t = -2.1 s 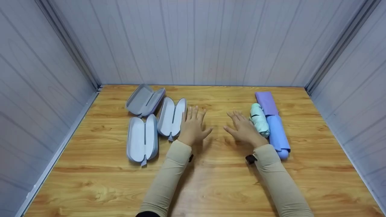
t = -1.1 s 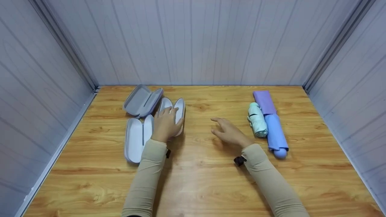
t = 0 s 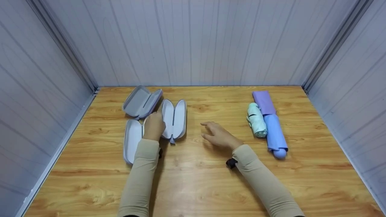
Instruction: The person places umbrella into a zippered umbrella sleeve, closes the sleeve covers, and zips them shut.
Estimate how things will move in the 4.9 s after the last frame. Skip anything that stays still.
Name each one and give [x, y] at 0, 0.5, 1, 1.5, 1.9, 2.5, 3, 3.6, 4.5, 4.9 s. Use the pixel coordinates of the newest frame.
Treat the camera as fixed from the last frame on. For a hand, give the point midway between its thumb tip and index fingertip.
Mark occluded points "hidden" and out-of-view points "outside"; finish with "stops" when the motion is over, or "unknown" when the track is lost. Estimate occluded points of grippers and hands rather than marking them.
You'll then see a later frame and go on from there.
light gray oval zippered umbrella case: [174, 120] [182, 121] [191, 124] [198, 126] [203, 127] stops
left hand: [159, 114] [169, 118] [179, 121] [184, 123] [188, 123] stops
right hand: [200, 127] [199, 124] [200, 121] [209, 123] [213, 125] [215, 125] [224, 121] [241, 115] [248, 113] [248, 114]

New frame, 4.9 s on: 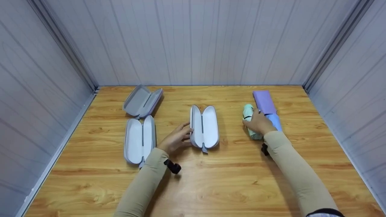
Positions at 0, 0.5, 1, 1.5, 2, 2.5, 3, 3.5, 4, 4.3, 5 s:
mint green folded umbrella: [252, 121] [250, 123] [240, 116] [230, 114] [219, 117] [216, 121] stops
right hand: [248, 113] [244, 116] [237, 107] [225, 106] [215, 109] [212, 114] [211, 116] [211, 116] [211, 115] [212, 115] [220, 116]

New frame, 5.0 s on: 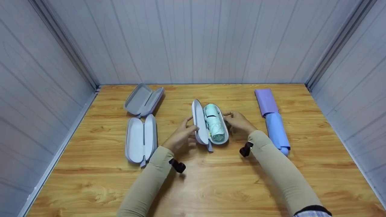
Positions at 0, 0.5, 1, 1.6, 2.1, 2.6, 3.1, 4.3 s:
light gray oval zippered umbrella case: [209, 124] [209, 124] [210, 123] [213, 123] [213, 124] [214, 124] [218, 125] [216, 122]
left hand: [194, 120] [194, 119] [202, 116] [212, 118] [216, 121] [218, 123] [218, 127] [208, 126]
right hand: [221, 115] [220, 120] [220, 121] [219, 120] [220, 119] [221, 119] [227, 112] [230, 112]

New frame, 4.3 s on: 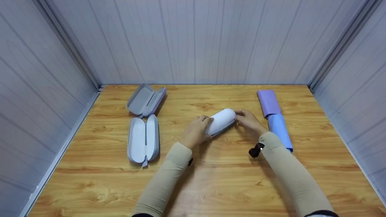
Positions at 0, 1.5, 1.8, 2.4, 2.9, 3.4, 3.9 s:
left hand: [210, 127] [203, 121] stops
right hand: [232, 113] [232, 113] [228, 114] [230, 117] [232, 118] [236, 120] [239, 126]

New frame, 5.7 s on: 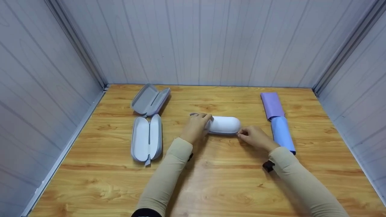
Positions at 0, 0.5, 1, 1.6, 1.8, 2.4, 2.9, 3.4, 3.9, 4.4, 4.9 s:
left hand: [209, 122] [209, 123] [208, 122] [208, 123] [208, 124] [210, 127] [214, 131] [214, 127] [217, 115] [218, 115] unknown
right hand: [236, 135] [228, 135] [222, 135] [220, 134] [221, 132] [223, 126] stops

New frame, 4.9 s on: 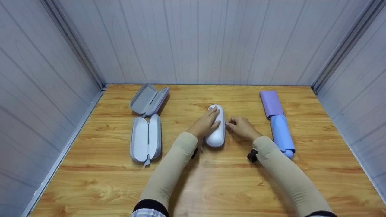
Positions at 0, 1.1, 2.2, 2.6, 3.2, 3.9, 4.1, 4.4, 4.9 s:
right hand: [225, 124] [225, 136] [223, 146] [222, 147] [225, 143] [235, 133] [236, 130] [235, 127] [235, 126]

